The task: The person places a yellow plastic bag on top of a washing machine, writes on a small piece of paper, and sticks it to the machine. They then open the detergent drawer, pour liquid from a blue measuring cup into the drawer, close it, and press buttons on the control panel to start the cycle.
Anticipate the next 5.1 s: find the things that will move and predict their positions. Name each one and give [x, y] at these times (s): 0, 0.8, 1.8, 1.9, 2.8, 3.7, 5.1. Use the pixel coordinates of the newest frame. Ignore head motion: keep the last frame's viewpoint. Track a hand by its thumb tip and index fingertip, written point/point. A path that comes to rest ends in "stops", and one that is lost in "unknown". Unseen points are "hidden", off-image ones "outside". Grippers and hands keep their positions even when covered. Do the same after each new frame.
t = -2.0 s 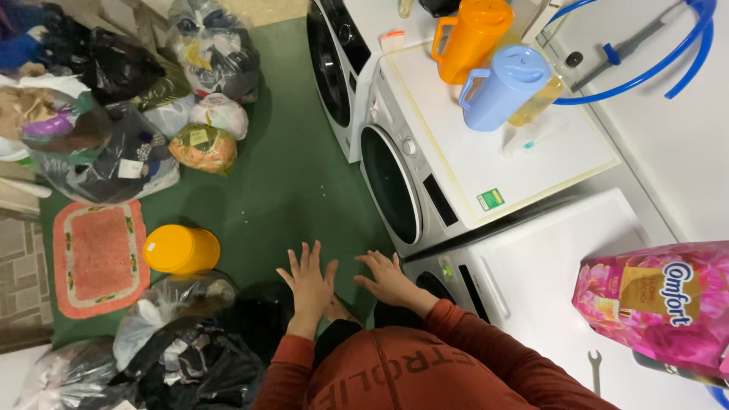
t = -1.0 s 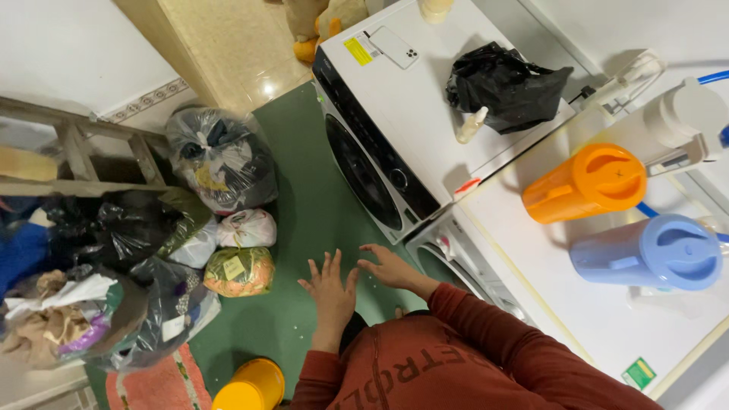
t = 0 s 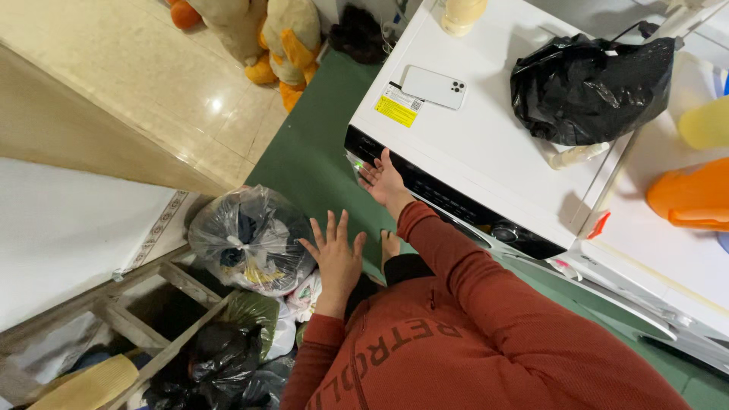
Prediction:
washing machine detergent drawer: [367, 148] [376, 166] [365, 180] stops
light blue lidded pitcher: [723, 240] [723, 240] [723, 240] [723, 240] [723, 240] [723, 240] [702, 241]
left hand: [363, 236]/[345, 214] [328, 200]/[324, 172] [370, 211]/[382, 185] [384, 219]/[398, 195] [605, 368]/[628, 345] outside outside
right hand: [386, 150]/[371, 161] [377, 172]/[363, 186] [370, 220]/[375, 221] [399, 235]/[401, 234] [576, 382]/[594, 380] outside outside

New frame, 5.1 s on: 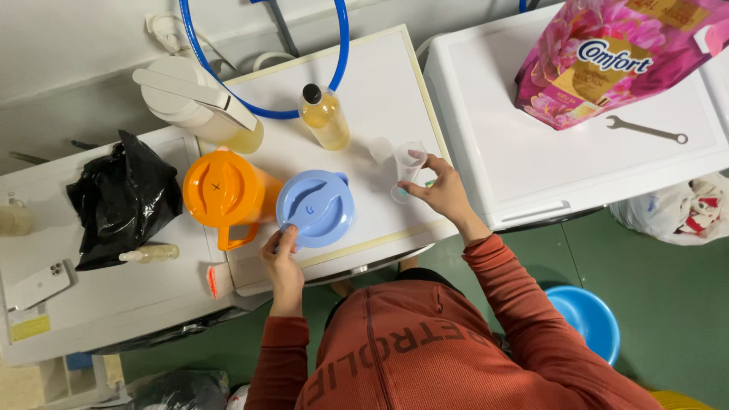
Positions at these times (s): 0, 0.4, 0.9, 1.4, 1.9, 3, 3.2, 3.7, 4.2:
light blue lidded pitcher: [314, 210] [326, 221] [327, 212] [329, 214] [334, 215] [334, 212] [332, 210] [329, 203] [340, 188]
clear plastic measuring cup: [408, 166] [386, 199] [387, 201] [389, 200] [388, 201] [394, 199] [395, 198] [396, 185] [407, 215]
left hand: [289, 230]/[295, 241] [301, 234]/[296, 249] [317, 212]/[298, 232] [333, 208]/[309, 227] [342, 207]/[315, 229] [344, 204]/[317, 228] [335, 205]/[314, 225] [310, 216]/[308, 222] [313, 217]/[307, 224]
right hand: [404, 187]/[412, 158] [385, 214]/[395, 195] [384, 218]/[388, 191] [388, 218]/[387, 189] [387, 218]/[386, 190] [391, 216]/[390, 187] [392, 215]/[392, 187] [394, 202]/[397, 181] [400, 223]/[413, 204]

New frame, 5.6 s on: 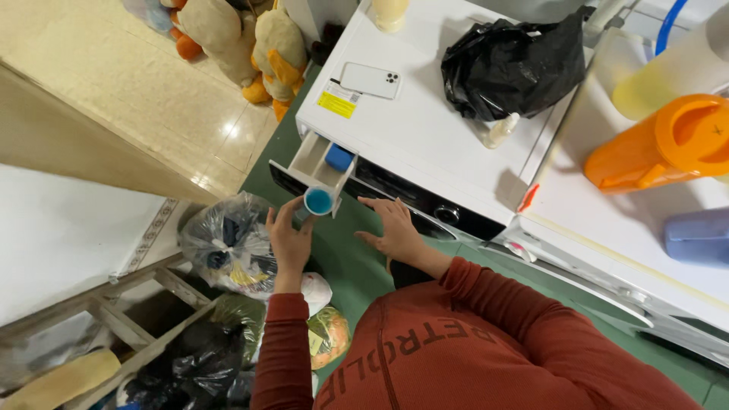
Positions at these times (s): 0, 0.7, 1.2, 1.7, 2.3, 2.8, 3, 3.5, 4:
clear plastic measuring cup: [314, 204] [282, 141] [292, 144] [290, 135] [292, 135] [281, 129] stops
left hand: [315, 213]/[305, 201] [261, 147]/[266, 132] [270, 145]/[277, 135] [274, 141]/[279, 129] [275, 141]/[281, 128] [264, 138]/[268, 122] [258, 136]/[263, 119] stops
right hand: [358, 235]/[360, 198] [330, 177]/[338, 144] [314, 185]/[326, 173] [307, 190]/[321, 179] [303, 172]/[318, 151] [294, 177]/[307, 154] [291, 179]/[303, 158] [291, 186]/[301, 170] [293, 188]/[301, 173]

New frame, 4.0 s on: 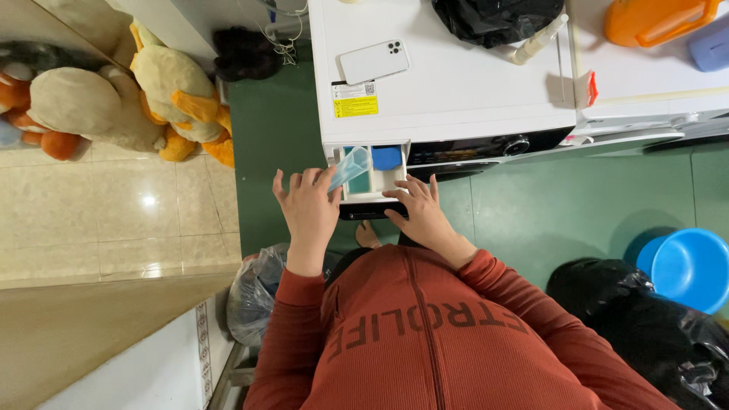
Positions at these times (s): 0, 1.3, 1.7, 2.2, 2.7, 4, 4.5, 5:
right hand: [389, 214]/[386, 194] [392, 216]/[392, 188] [393, 217]/[392, 193] [385, 207]/[384, 178] [369, 198]/[369, 164] [372, 196]/[379, 157] [376, 196]/[381, 157] [387, 193]/[395, 156]

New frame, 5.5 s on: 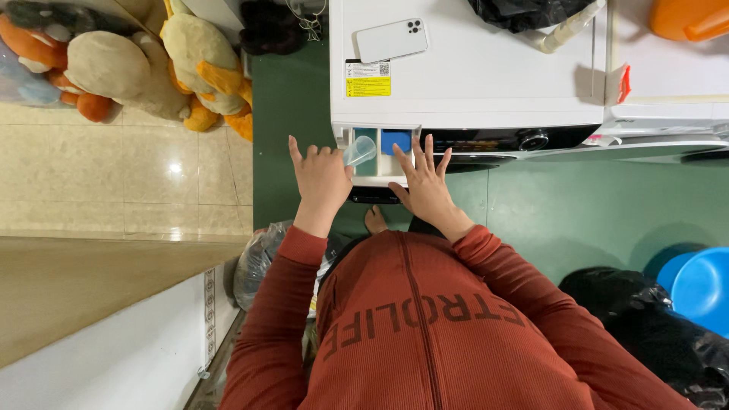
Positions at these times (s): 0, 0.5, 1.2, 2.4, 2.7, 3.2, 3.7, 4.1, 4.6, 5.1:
left hand: [346, 168]/[336, 162] [334, 165]/[332, 151] [329, 149]/[331, 139] [330, 143]/[334, 136] [330, 141]/[332, 140] [334, 135]/[335, 139] [336, 133]/[337, 134] [334, 131]/[333, 133] [337, 141]/[340, 139] [341, 142]/[347, 135]

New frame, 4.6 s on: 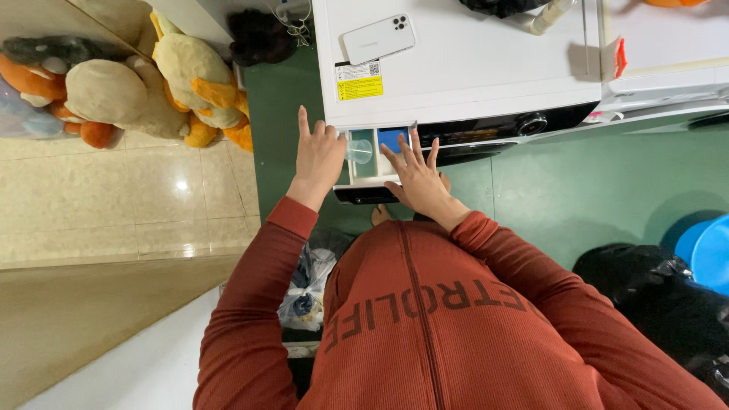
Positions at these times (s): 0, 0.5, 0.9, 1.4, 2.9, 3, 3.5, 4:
clear plastic measuring cup: [358, 151] [362, 148] [358, 152] [351, 162] [423, 64] [439, 42] [488, 18] [488, 18]
left hand: [335, 145]/[337, 143] [339, 146]/[344, 137] [337, 149]/[343, 139] [326, 154]/[333, 148] [410, 77]/[394, 63] [421, 73]/[407, 55] [462, 73]/[446, 44] [438, 158]/[408, 132]
right hand: [387, 185]/[384, 145] [387, 184]/[385, 146] [388, 190]/[385, 150] [388, 193]/[387, 154] [504, 201]/[519, 164] [517, 204]/[535, 168] [528, 207]/[544, 171] [497, 194]/[505, 156]

